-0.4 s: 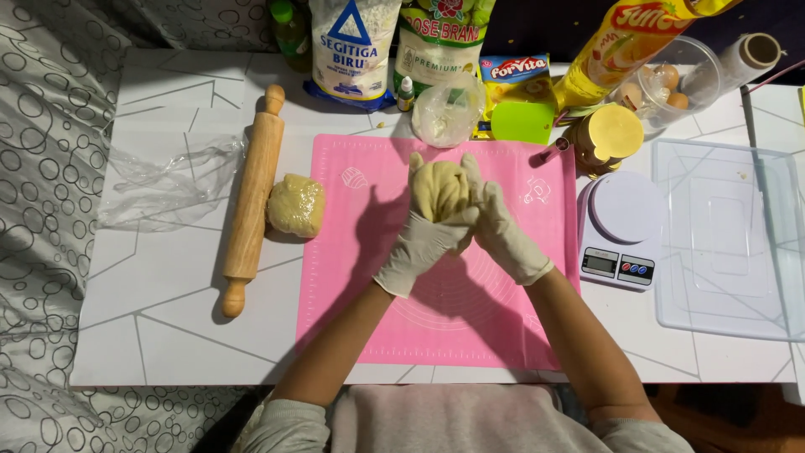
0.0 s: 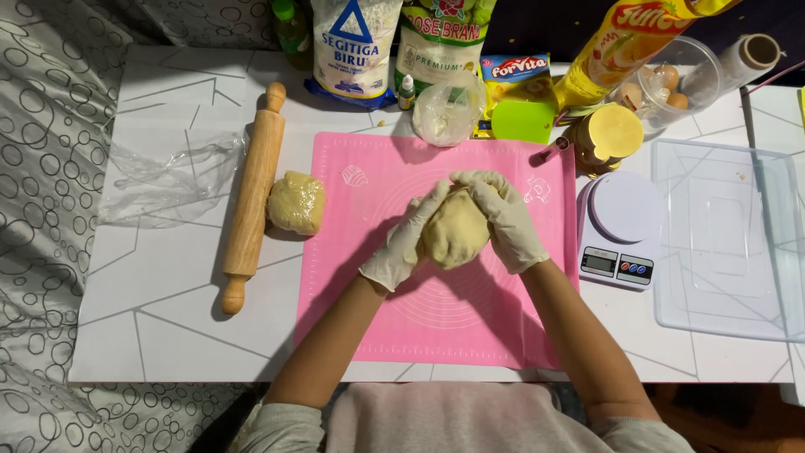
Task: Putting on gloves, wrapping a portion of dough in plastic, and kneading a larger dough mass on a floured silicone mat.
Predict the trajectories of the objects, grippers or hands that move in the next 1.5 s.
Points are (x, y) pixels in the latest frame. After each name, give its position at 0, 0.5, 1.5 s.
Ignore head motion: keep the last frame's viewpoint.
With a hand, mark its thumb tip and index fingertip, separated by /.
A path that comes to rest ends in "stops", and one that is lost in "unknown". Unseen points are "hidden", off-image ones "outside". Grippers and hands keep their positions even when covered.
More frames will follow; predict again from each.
left hand: (453, 186)/(446, 196) (431, 175)/(424, 182) (436, 207)/(441, 190)
right hand: (463, 183)/(459, 174) (457, 185)/(451, 179) (468, 198)/(455, 198)

